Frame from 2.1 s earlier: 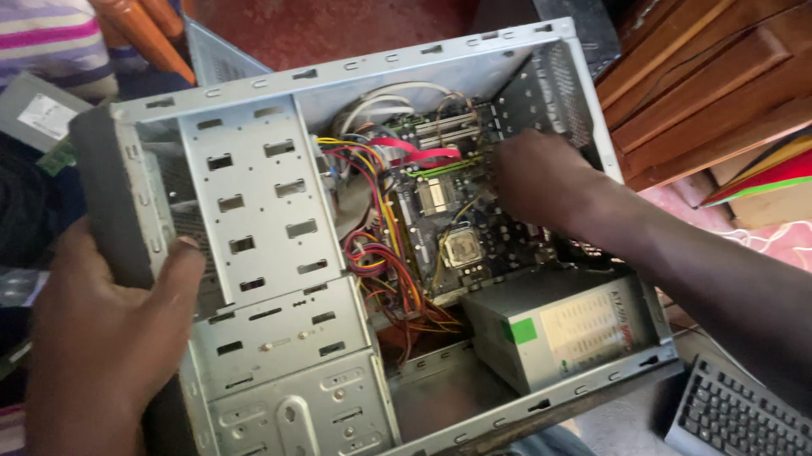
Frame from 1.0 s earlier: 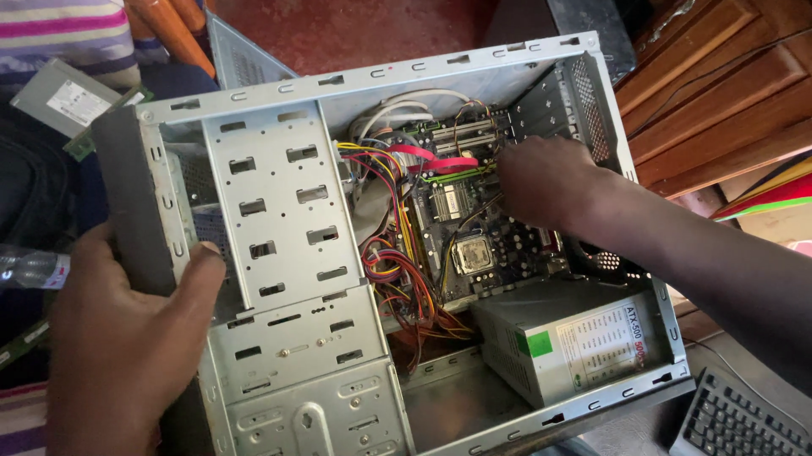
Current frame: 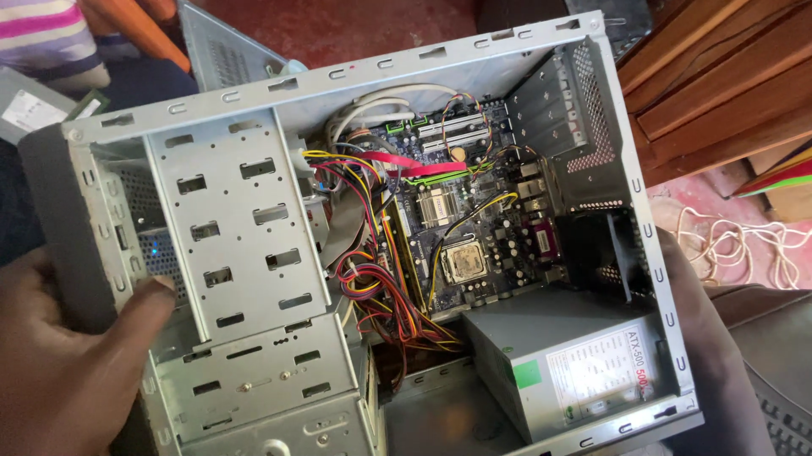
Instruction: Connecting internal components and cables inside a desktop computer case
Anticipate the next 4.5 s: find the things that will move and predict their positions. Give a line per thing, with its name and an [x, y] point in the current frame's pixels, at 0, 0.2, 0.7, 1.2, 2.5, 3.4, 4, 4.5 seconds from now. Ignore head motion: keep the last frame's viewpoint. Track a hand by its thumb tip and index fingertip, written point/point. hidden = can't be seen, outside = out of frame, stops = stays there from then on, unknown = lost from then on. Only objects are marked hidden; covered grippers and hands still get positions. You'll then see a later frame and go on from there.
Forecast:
open desktop computer case: [368, 260] [367, 259] [375, 258] [417, 264] [415, 268] stops
left hand: [164, 281]/[128, 261] [160, 283]/[104, 250] [167, 278]/[128, 258] [164, 279]/[106, 242] [161, 279]/[102, 242] [161, 282]/[101, 244] [162, 280]/[103, 248] [158, 282]/[109, 251]
right hand: [605, 259]/[607, 261] [647, 203]/[629, 238] [523, 262]/[518, 157] [507, 277]/[492, 168] [502, 273]/[491, 168] stops

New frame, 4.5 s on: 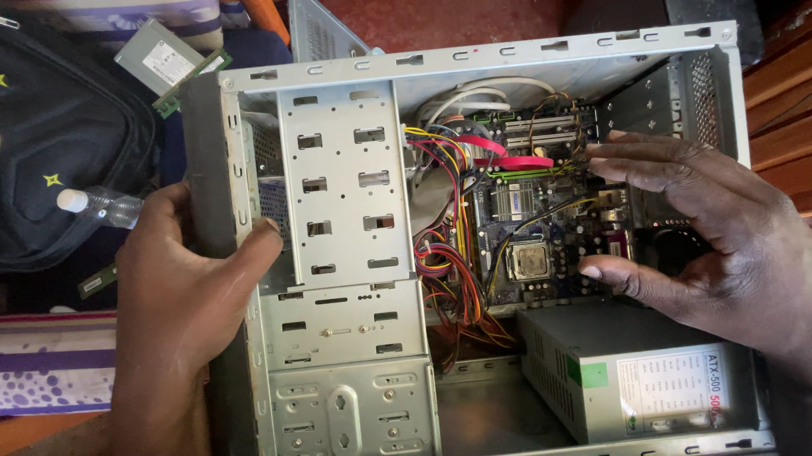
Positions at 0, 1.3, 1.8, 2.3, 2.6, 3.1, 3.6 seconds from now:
open desktop computer case: [477, 260] [476, 259] [466, 240] stops
left hand: [263, 228]/[224, 195] [264, 229]/[220, 198] [655, 318]/[653, 283] [587, 209]/[572, 218] [530, 244]/[487, 325] [760, 354]/[726, 229] [746, 326]/[725, 223]
right hand: [584, 273]/[595, 166] [589, 273]/[600, 168] [701, 274]/[696, 202] outside outside [809, 302]/[788, 304] [698, 415]/[702, 387]

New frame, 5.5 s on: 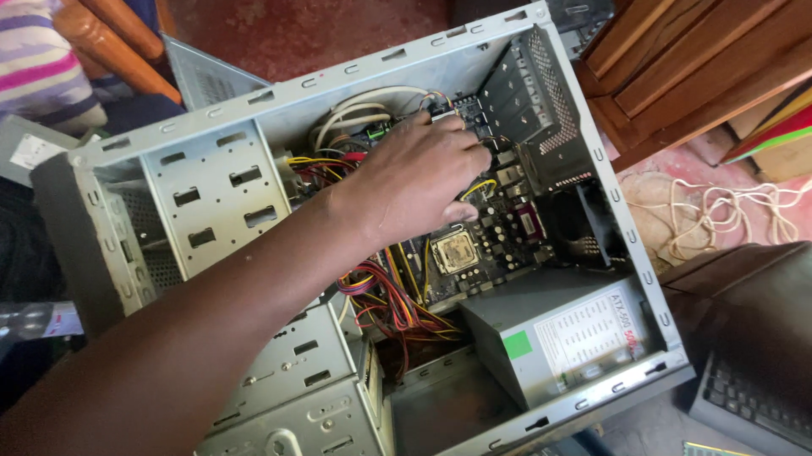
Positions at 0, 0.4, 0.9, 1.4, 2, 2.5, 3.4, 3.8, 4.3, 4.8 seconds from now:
yellow and black power cable with white plug: [472, 190] [472, 190] hidden hidden hidden hidden hidden [481, 170] [478, 278] [482, 329]
left hand: [472, 217]/[472, 175] [464, 195]/[465, 168] [465, 196]/[455, 176] [467, 205]/[457, 188] [470, 203]/[458, 190] [467, 204]/[461, 185] [464, 203]/[459, 187] [485, 180]/[467, 180] [470, 280]/[456, 302] [486, 364]/[453, 394]

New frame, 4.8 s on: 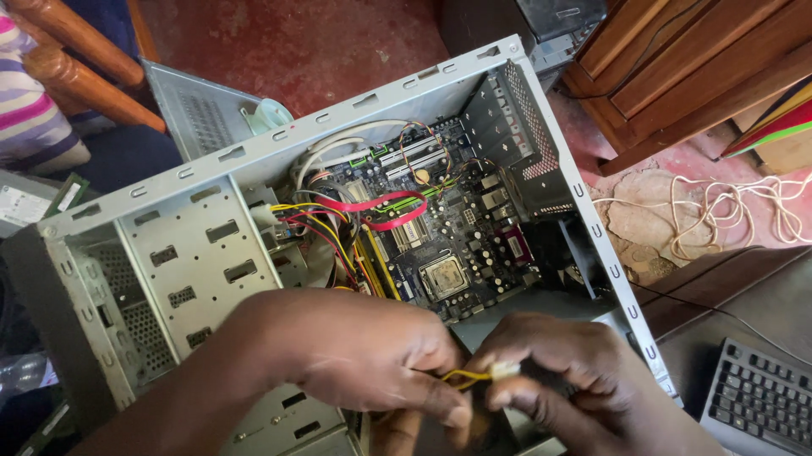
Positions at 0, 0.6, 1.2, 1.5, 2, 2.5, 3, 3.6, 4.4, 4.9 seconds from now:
yellow and black power cable with white plug: [464, 376] [459, 407] [587, 333] [559, 287] [539, 265] [455, 419] hidden hidden [424, 307] [424, 307]
red SATA cable: [377, 204] [377, 204] [377, 204] [377, 204] [377, 204] [377, 204] [393, 140] [393, 164] [376, 132] [387, 146]
bundle of multicolored power wires: [377, 336] [380, 335] [406, 360] [436, 354] [447, 357] [401, 346] [365, 315] [411, 278] [371, 334] [368, 333]
left hand: [467, 421]/[437, 447] [385, 289]/[398, 268] [371, 315]/[374, 334] [397, 363]/[385, 378] [391, 392]/[389, 398] [367, 318]/[401, 318] [347, 234]/[364, 215] [328, 232]/[341, 236] [285, 228]/[297, 236] [327, 202]/[317, 219]
right hand: [497, 394]/[476, 390] [597, 447]/outside [695, 306]/[685, 311] [665, 292]/[606, 266] [654, 296]/[608, 261] outside [410, 292]/[400, 306] [453, 271]/[446, 263] [459, 397]/[448, 408] [436, 406]/[440, 403]

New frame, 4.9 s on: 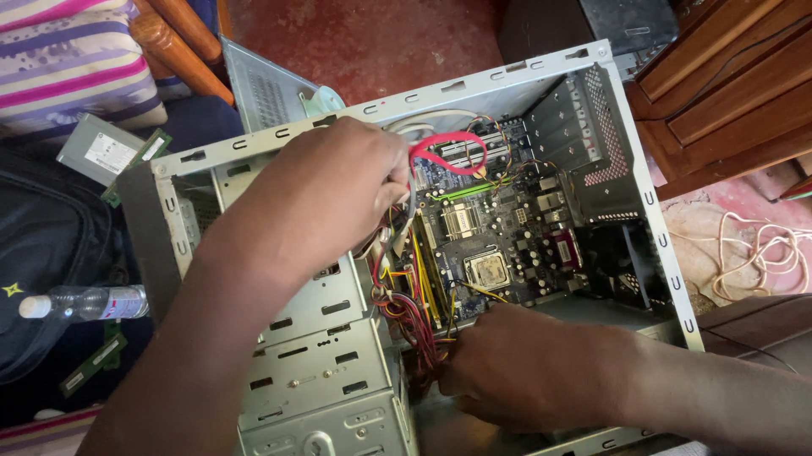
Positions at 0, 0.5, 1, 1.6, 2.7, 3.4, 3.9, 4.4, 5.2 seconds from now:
red SATA cable: [449, 142] [458, 178] [461, 188] [443, 203] [467, 201] [486, 70] [444, 91] [457, 193] [447, 217]
bundle of multicolored power wires: [410, 317] [410, 318] [404, 307] [404, 302] [404, 302] [404, 302] [404, 302] [398, 308] [407, 333]
left hand: [391, 186]/[380, 200] [437, 208]/[431, 164] [414, 198]/[418, 199] [420, 197]/[413, 189] [457, 178]/[438, 172] [457, 171]/[459, 115] [398, 135]/[387, 139] [407, 225]/[410, 190] [390, 198]/[404, 204]
right hand: [467, 398]/[470, 396] [493, 394]/[497, 400] [445, 347]/[461, 353] [444, 220]/[474, 224] [467, 166]/[470, 188] [484, 143]/[493, 186] [477, 175]/[467, 208] [421, 349]/[431, 333] [484, 427]/[430, 386]

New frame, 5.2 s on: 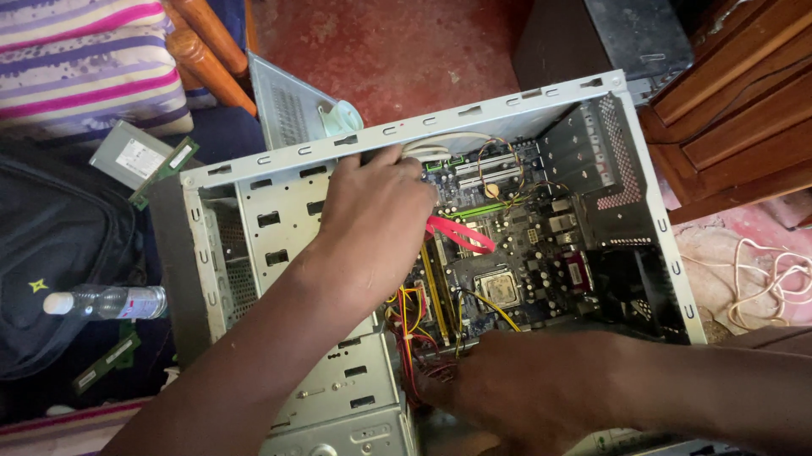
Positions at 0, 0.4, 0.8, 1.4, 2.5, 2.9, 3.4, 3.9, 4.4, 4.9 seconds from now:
red SATA cable: [462, 234] [451, 272] [460, 231] [450, 290] [431, 263] [434, 265] [430, 277] stops
bundle of multicolored power wires: [419, 348] [416, 353] [425, 343] [434, 339] [468, 364] [472, 367] [462, 368] stops
left hand: [406, 213]/[419, 219] [405, 248]/[405, 254] [401, 257]/[411, 247] [405, 281]/[406, 284] [499, 448]/[443, 374] [503, 449]/[443, 375] [472, 418]/[418, 386] [472, 429]/[410, 389] [473, 433]/[410, 389] [458, 435]/[409, 390]
right hand: [493, 448]/[439, 403] [477, 438]/[458, 430] [475, 289]/[491, 305] [490, 337]/[479, 347] [522, 419]/[510, 422] [525, 423]/[512, 425] [551, 310]/[529, 293] [546, 305]/[527, 291] [545, 307]/[528, 292] [536, 318]/[508, 289]

